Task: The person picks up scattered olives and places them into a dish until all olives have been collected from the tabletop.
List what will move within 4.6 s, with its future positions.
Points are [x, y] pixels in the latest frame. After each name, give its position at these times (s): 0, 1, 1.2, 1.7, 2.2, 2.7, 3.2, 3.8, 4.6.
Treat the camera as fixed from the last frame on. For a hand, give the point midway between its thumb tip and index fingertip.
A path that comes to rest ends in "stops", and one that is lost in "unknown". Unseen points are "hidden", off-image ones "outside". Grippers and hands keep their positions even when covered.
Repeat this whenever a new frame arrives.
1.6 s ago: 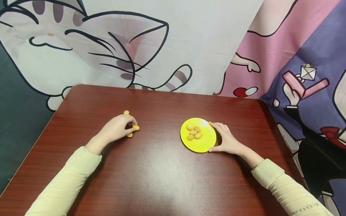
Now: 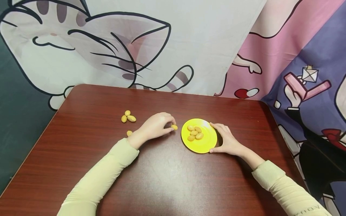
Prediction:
yellow olive: [174, 127] [196, 136] [196, 138] [196, 141] stops
left hand: [173, 128] [198, 137] [197, 139] [195, 140] [196, 140] [186, 132] [174, 129] [158, 126] [139, 126]

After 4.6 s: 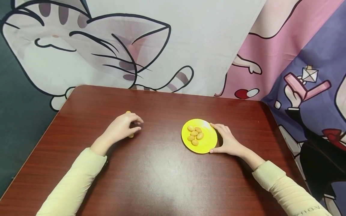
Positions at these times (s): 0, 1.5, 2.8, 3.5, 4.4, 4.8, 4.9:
yellow olive: [131, 136] [130, 135] [161, 130] [181, 128] [188, 132] stops
left hand: [140, 126] [130, 136] [162, 132] [182, 130] [190, 133] stops

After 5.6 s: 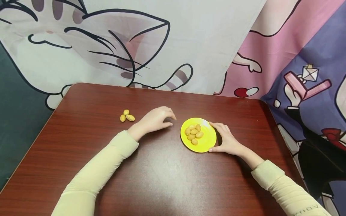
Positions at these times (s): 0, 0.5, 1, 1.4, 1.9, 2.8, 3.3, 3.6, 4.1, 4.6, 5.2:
long yellow olive: [130, 118] [130, 118] [130, 118] [130, 118] [130, 118] [141, 116] [160, 116] [170, 118] [185, 123] [197, 132] [201, 139]
left hand: [173, 122] [153, 117] [137, 114] [131, 116] [131, 119] [143, 117] [161, 118] [172, 119] [187, 124] [199, 133] [203, 141]

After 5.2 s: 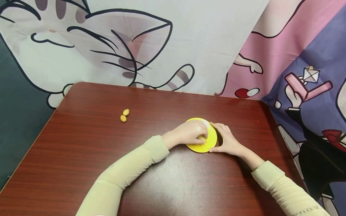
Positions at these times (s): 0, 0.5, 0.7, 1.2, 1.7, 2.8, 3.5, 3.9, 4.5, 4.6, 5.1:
left hand: [204, 141] [204, 143] [204, 143] [200, 136] [183, 125] [150, 113] [138, 111] [131, 111] [127, 111] stops

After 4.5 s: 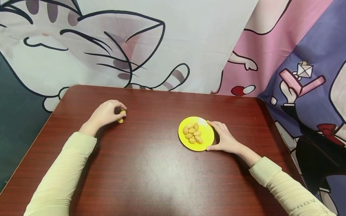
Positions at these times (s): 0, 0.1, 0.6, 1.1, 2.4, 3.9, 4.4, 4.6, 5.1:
yellow olive: [123, 113] [123, 113] [122, 112] [124, 112] [166, 111] [201, 125] [202, 128] stops
left hand: [123, 112] [123, 112] [122, 112] [124, 111] [167, 112] [203, 125] [204, 128] stops

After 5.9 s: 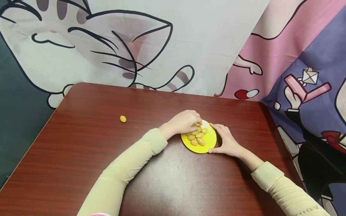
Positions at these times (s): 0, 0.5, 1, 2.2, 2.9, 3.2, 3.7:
left hand: [199, 127] [185, 119] [170, 113] [137, 111] [124, 115] [122, 118] [121, 119]

